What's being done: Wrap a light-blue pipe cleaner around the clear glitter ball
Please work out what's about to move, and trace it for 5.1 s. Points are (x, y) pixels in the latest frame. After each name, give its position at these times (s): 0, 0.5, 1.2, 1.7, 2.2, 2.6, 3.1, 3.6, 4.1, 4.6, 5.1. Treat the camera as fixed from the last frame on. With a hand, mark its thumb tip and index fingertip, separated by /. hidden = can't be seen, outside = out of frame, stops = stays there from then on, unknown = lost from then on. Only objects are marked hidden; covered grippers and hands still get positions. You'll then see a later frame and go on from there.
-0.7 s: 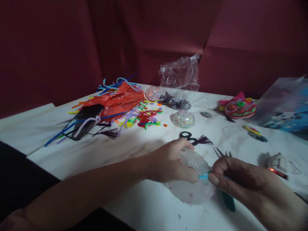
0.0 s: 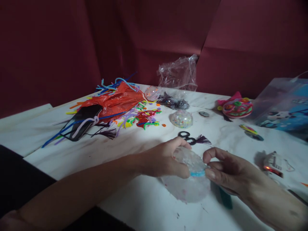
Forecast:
clear glitter ball: (186, 174) (185, 174) (183, 173) (184, 174) (184, 173) (183, 173) (183, 174) (182, 174) (181, 173) stops
light-blue pipe cleaner: (197, 174) (195, 173) (194, 170) (195, 174) (195, 172) (194, 171) (194, 169) (196, 170) (195, 171) (191, 170) (192, 170)
left hand: (192, 178)/(192, 154) (189, 176)/(192, 153) (187, 172)/(191, 150) (187, 175)/(191, 152) (187, 173)/(191, 151) (185, 172)/(191, 150) (185, 171)/(191, 152) (191, 171)/(190, 151) (188, 173)/(190, 152) (189, 166)/(196, 154) (189, 172)/(193, 152)
right hand: (199, 164)/(205, 165) (209, 167)/(203, 165) (210, 169)/(209, 175) (212, 180)/(213, 191) (209, 173)/(215, 184) (208, 173)/(215, 183) (209, 174)/(214, 182) (206, 174)/(211, 181) (205, 173)/(210, 182) (196, 167)/(207, 179) (201, 172)/(209, 184)

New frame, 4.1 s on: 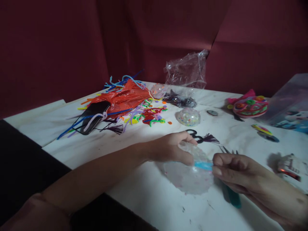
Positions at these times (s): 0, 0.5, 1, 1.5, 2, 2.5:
left hand: (196, 167)/(198, 148) (197, 160)/(204, 150) (197, 166)/(201, 148) (194, 164)/(200, 149) (194, 164)/(200, 149) (201, 167)/(198, 150)
right hand: (214, 167)/(217, 178) (205, 162)/(215, 175) (210, 166)/(216, 179) (209, 162)/(215, 177) (206, 160)/(213, 173) (207, 161)/(214, 179)

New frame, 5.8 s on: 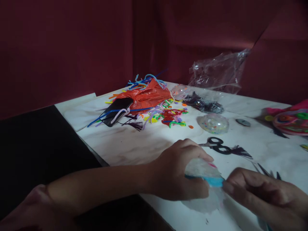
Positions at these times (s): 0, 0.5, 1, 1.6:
light-blue pipe cleaner: (214, 182) (216, 182) (216, 181) (216, 174)
left hand: (211, 189)/(214, 164) (218, 191)/(217, 167) (213, 186)/(216, 166) (215, 187)/(219, 160)

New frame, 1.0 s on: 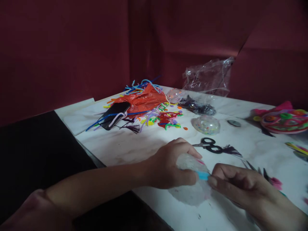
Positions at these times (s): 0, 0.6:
right hand: (206, 176)/(215, 195) (213, 170)/(222, 184)

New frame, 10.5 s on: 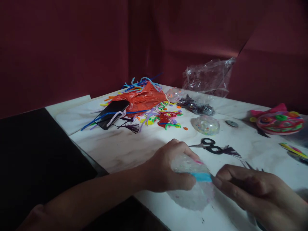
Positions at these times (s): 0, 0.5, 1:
right hand: (200, 167)/(219, 182) (207, 173)/(205, 167) unknown

